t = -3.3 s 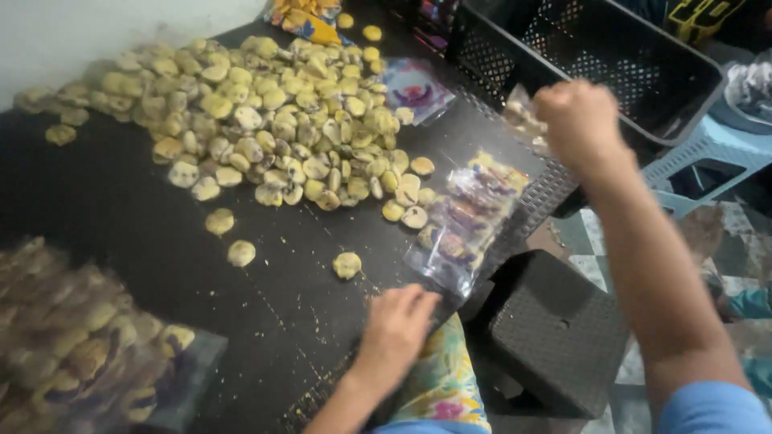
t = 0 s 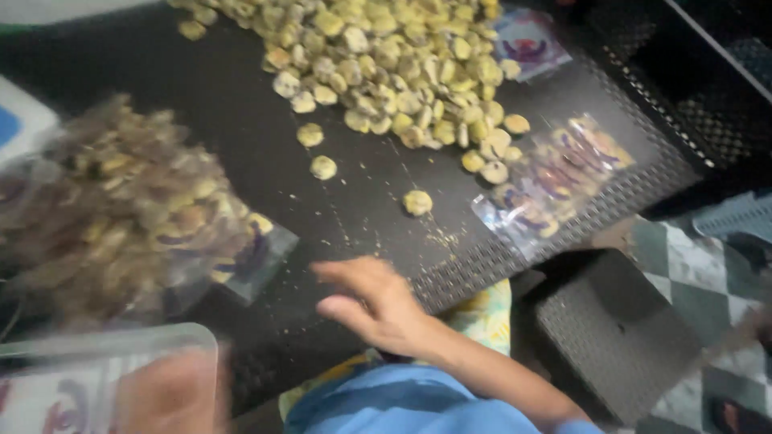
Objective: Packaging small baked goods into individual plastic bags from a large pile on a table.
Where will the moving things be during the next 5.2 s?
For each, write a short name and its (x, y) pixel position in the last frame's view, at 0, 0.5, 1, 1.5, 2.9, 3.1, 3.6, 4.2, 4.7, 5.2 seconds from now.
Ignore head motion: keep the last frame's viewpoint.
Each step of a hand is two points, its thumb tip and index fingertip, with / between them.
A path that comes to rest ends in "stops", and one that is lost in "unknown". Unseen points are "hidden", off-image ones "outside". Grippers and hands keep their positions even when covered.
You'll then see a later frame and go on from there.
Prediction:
clear printed plastic bag: hidden (340, 255) (362, 212) (364, 213) (355, 215) (355, 213) (355, 234) (351, 233) (350, 231) (341, 230)
small round yellow pastry: (417, 203) (417, 203) (410, 227) (403, 252) (388, 235) (385, 238) hidden hidden hidden hidden
small round browned pastry: hidden hidden hidden hidden hidden hidden hidden (403, 265) (395, 268) (389, 249)
left hand: (308, 363)/(309, 367) (364, 278)/(357, 263) (381, 240)/(385, 222) (370, 249)/(366, 223) (387, 238)/(384, 219) (389, 243)/(386, 221) (385, 266)/(383, 246) (382, 260)/(386, 244) (381, 258)/(386, 239) (374, 261)/(378, 234)
right hand: (332, 303)/(324, 266) (368, 264)/(367, 273) (419, 220)/(410, 203) (397, 266)/(411, 249) (429, 208)/(410, 210) (424, 134)/(437, 95) (401, 186)/(398, 169) (400, 275)/(414, 255) (398, 285)/(411, 263) (382, 269)/(387, 237)

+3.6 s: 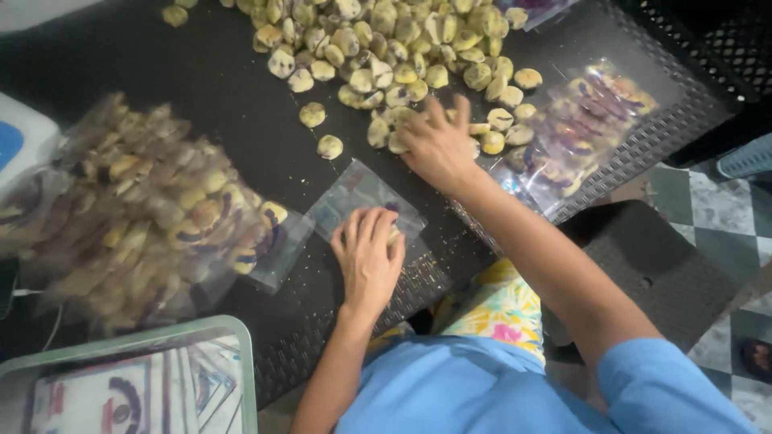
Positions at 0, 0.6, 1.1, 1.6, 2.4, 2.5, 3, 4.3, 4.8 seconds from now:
clear printed plastic bag: (365, 209) (361, 208) (360, 206) (351, 206) (378, 212) (385, 214) (385, 204) (369, 212) (363, 211)
small round browned pastry: hidden (418, 234) (410, 238) (402, 220) (422, 235) (428, 235) (415, 215) (390, 187) (383, 182)
left hand: (400, 238)/(396, 218) (396, 232)/(398, 216) (395, 230)/(397, 210) (388, 234)/(389, 206) (415, 244)/(419, 222) (421, 245)/(428, 226) (392, 249)/(406, 213) (352, 238)/(356, 221) (351, 246)/(347, 209)
right hand: (406, 154)/(402, 137) (416, 246)/(428, 223) (415, 256)/(426, 232) (397, 242)/(398, 208) (434, 239)/(431, 248) (441, 243)/(440, 254) (419, 235)/(423, 227) (415, 228)/(399, 203) (392, 223)/(361, 203)

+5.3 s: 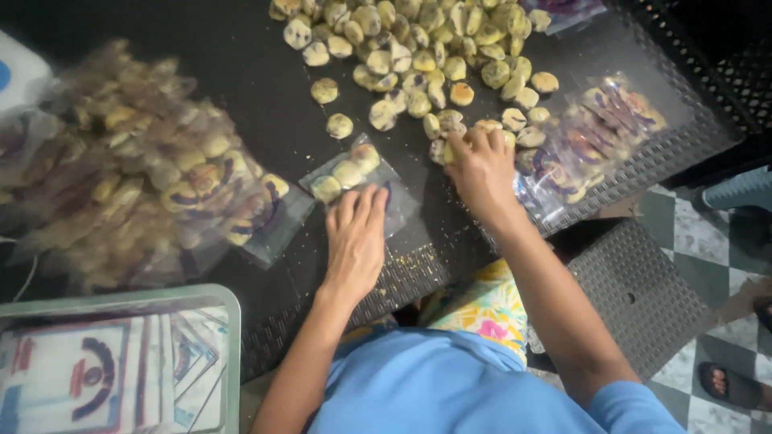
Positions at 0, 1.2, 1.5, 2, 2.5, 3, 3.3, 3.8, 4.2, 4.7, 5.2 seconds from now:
clear printed plastic bag: (359, 187) (370, 187) (367, 185) (359, 189) (357, 186) (352, 188) (352, 188) (350, 186) (349, 188) (347, 191) (384, 192)
small round yellow pastry: (326, 188) (339, 190) (336, 192) (328, 189) (326, 183) (324, 184) (321, 188) (322, 186) (322, 186) (320, 185) (358, 170)
small round browned pastry: (364, 157) (378, 158) (374, 158) (372, 162) (373, 162) (370, 165) (367, 166) (368, 165) (369, 166) (367, 168) (408, 168)
small round yellow pastry: (451, 152) hidden hidden hidden hidden hidden hidden hidden hidden hidden (356, 212)
small round yellow pastry: hidden (423, 223) (401, 211) hidden hidden hidden hidden hidden hidden hidden (381, 203)
small round yellow pastry: hidden (493, 167) (493, 167) (454, 203) (414, 241) (400, 236) (401, 225) (395, 224) (390, 223) (383, 210) (407, 197)
left hand: (373, 234)/(383, 193) (393, 209)/(395, 188) (398, 213)/(398, 191) (393, 220)/(395, 196) (388, 222)/(395, 201) (380, 224)/(388, 205) (380, 223)/(388, 208) (372, 236)/(387, 209) (375, 230)/(386, 210) (377, 219)/(387, 200) (366, 231)/(357, 200)
right hand: (450, 171)/(450, 140) (429, 215)/(435, 210) (453, 194)/(447, 187) (458, 199)/(462, 176) (411, 241)/(422, 220) (394, 251)/(410, 231) (393, 240)/(409, 218) (389, 232)/(401, 217) (388, 231)/(391, 212) (396, 228)/(397, 231) (410, 229)/(414, 216)

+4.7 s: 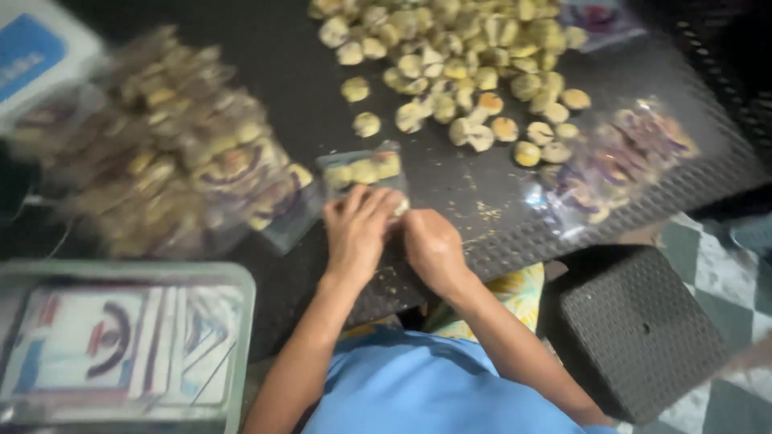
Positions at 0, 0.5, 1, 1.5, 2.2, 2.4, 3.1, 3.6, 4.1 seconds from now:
clear printed plastic bag: (364, 184) (401, 189) (409, 176) (407, 184) (417, 179) (417, 178) (420, 169) (416, 177) (412, 173)
small round yellow pastry: (339, 176) (378, 165) (394, 154) (388, 161) (394, 155) (395, 153) (398, 150) (397, 155) (388, 163)
small round browned pastry: (386, 164) (427, 168) (442, 164) (436, 161) (444, 158) (445, 155) (447, 154) (445, 152) (438, 157)
small round yellow pastry: hidden (371, 207) (379, 192) (382, 185) hidden hidden hidden hidden (390, 184)
small round yellow pastry: hidden (396, 200) hidden hidden (418, 188) (418, 185) hidden hidden (414, 183)
small round yellow pastry: (398, 206) (423, 196) hidden hidden (441, 181) (441, 179) hidden hidden hidden
left hand: (391, 216)/(402, 197) (379, 226)/(373, 194) (370, 208)/(367, 194) (377, 223)/(378, 221) (406, 206)/(414, 179) (397, 200)/(407, 175) (397, 207)/(409, 171) (395, 202)/(405, 180) (390, 209)/(402, 205)
right hand: (409, 226)/(409, 229) (422, 229)/(428, 216) (403, 212)/(403, 188) (390, 200)/(393, 175) (443, 202)/(443, 203) (439, 203)/(442, 194) (415, 192)/(422, 175) (417, 195)/(423, 174) (405, 215)/(410, 205)

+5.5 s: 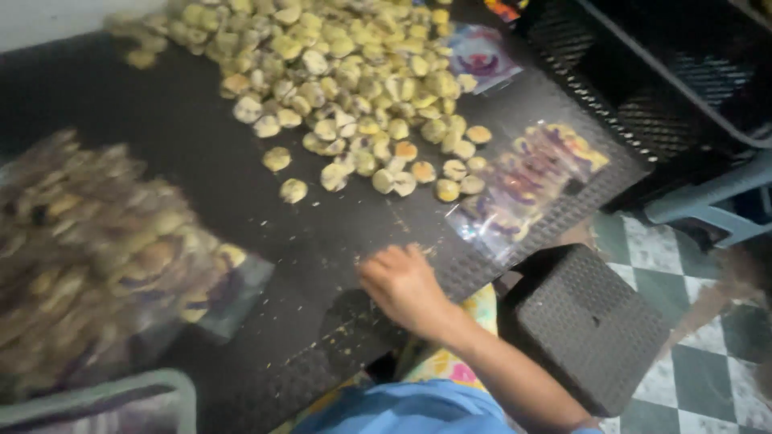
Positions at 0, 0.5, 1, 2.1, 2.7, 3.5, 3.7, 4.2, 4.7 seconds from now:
clear printed plastic bag: hidden hidden (247, 298) (301, 249) (305, 265) (317, 242) (312, 240) (308, 241) (315, 248)
small round yellow pastry: hidden hidden hidden hidden hidden (398, 193) (365, 268) hidden hidden
small round yellow pastry: hidden hidden hidden hidden (344, 237) (332, 247) (332, 247) (332, 247) (342, 301)
right hand: (367, 277)/(367, 277) (340, 293)/(344, 290) (287, 297)/(283, 292) (272, 143)/(286, 90) (350, 216)/(334, 194) (379, 208)/(384, 184) (364, 280)/(371, 255) (363, 239)/(355, 228) (365, 291)/(377, 268)

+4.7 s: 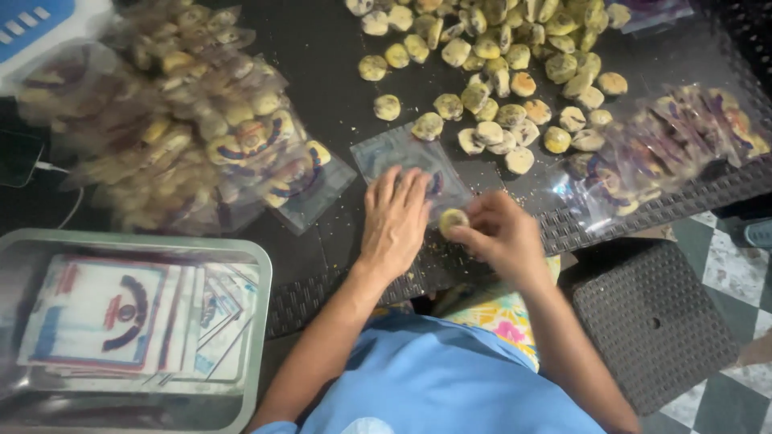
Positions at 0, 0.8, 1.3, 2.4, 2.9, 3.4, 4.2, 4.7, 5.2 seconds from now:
clear printed plastic bag: (408, 169) (405, 166) (409, 166) (392, 167) (407, 171) (426, 184) (416, 189) (421, 182) (418, 181)
small round yellow pastry: hidden hidden hidden hidden hidden hidden hidden (401, 197) (395, 166)
small round yellow pastry: (454, 222) hidden hidden hidden hidden hidden (435, 190) (434, 177) (429, 153)
small round yellow pastry: hidden hidden (449, 214) (433, 197) (446, 200) (467, 216) (447, 199) (448, 184) (446, 161)
left hand: (426, 203)/(427, 177) (430, 199)/(437, 172) (435, 196)/(440, 178) (427, 209)/(436, 183) (433, 217)/(448, 188) (453, 236)/(474, 203) (408, 224)/(413, 192) (401, 217)/(410, 186) (386, 192)/(393, 178)
right hand: (450, 225)/(467, 205) (485, 154)/(491, 146) (435, 229)/(452, 210) (430, 202)/(440, 186) (454, 209)/(455, 217) (474, 242)/(475, 225) (449, 215)/(456, 218) (452, 209)/(453, 204) (449, 210)/(446, 177)

